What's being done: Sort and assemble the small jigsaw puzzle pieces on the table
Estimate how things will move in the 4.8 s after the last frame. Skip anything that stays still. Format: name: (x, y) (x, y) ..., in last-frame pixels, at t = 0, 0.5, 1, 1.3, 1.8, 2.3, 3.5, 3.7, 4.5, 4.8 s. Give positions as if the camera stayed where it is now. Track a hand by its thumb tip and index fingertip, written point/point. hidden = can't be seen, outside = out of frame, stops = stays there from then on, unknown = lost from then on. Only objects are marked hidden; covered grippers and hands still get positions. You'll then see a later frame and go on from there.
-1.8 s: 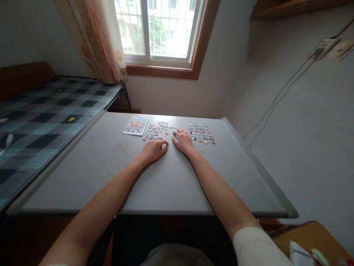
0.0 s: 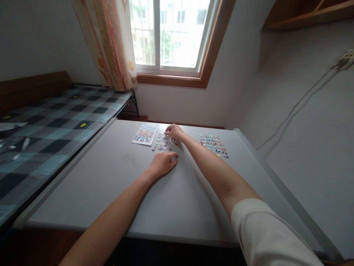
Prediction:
small light-blue jigsaw piece: hidden (162, 134) (161, 133) (175, 128) (190, 138) (188, 138) hidden hidden hidden (193, 141)
right hand: (165, 134)/(166, 133) (161, 134)/(162, 133) (161, 134)/(160, 132) (174, 128)/(174, 128) (189, 139)/(189, 137) (188, 139)/(189, 138) (181, 141)/(183, 140) (181, 143)/(182, 140) (184, 144)/(185, 140) (184, 149)/(181, 149)

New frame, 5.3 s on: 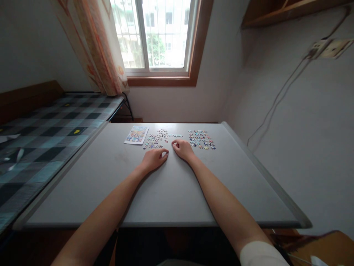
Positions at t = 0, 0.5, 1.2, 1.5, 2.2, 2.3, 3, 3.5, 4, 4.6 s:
left hand: (168, 155)/(168, 152) (168, 155)/(168, 153) (168, 155)/(168, 153) (168, 155)/(168, 153) (168, 155)/(168, 153) (168, 155)/(168, 153) (166, 153)/(167, 152) (156, 145)/(153, 140) stops

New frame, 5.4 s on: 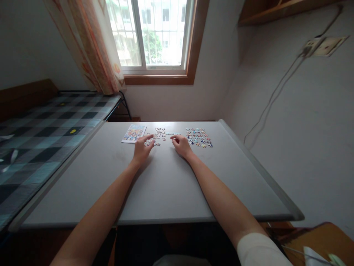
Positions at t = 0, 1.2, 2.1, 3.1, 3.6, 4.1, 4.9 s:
left hand: (154, 140)/(154, 136) (163, 148)/(162, 143) (164, 150)/(162, 150) stops
right hand: (173, 140)/(169, 139) (165, 142)/(164, 142) (164, 146)/(161, 146) stops

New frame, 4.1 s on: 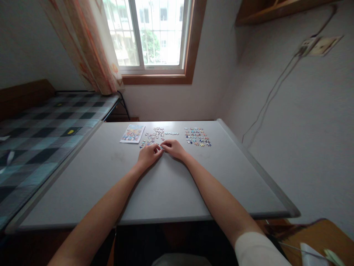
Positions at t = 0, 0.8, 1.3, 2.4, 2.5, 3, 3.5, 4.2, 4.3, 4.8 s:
small light-blue jigsaw piece: (161, 145) (161, 145) (161, 145) (181, 132) stops
left hand: (162, 150)/(160, 152) (163, 150)/(160, 152) (163, 150)/(160, 152) (161, 149)/(161, 151) (162, 149)/(163, 150) (176, 144)/(176, 135) (178, 140)/(177, 136) (179, 141)/(177, 135) (179, 141)/(177, 135) (175, 147)/(175, 144)
right hand: (163, 146)/(160, 147) (163, 146)/(160, 147) (163, 146)/(160, 147) (182, 132)/(181, 132) (181, 132)/(180, 131) (180, 133)/(179, 132) (182, 134)/(179, 133) (180, 131)/(179, 132) (181, 133)/(179, 133) (180, 135)/(178, 135)

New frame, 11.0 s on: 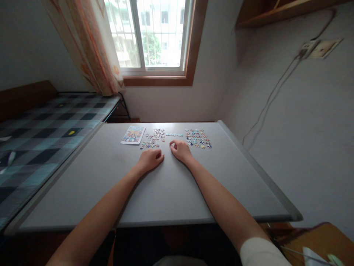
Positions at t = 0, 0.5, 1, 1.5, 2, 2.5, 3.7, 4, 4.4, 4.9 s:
right hand: (172, 146)/(170, 145) (172, 146)/(170, 145) (172, 147)/(170, 145) (172, 146)/(170, 145) (172, 146)/(170, 145) (172, 147)/(170, 145) (166, 144)/(169, 136) (168, 145)/(170, 137) (169, 145)/(170, 138) (170, 145)/(170, 141)

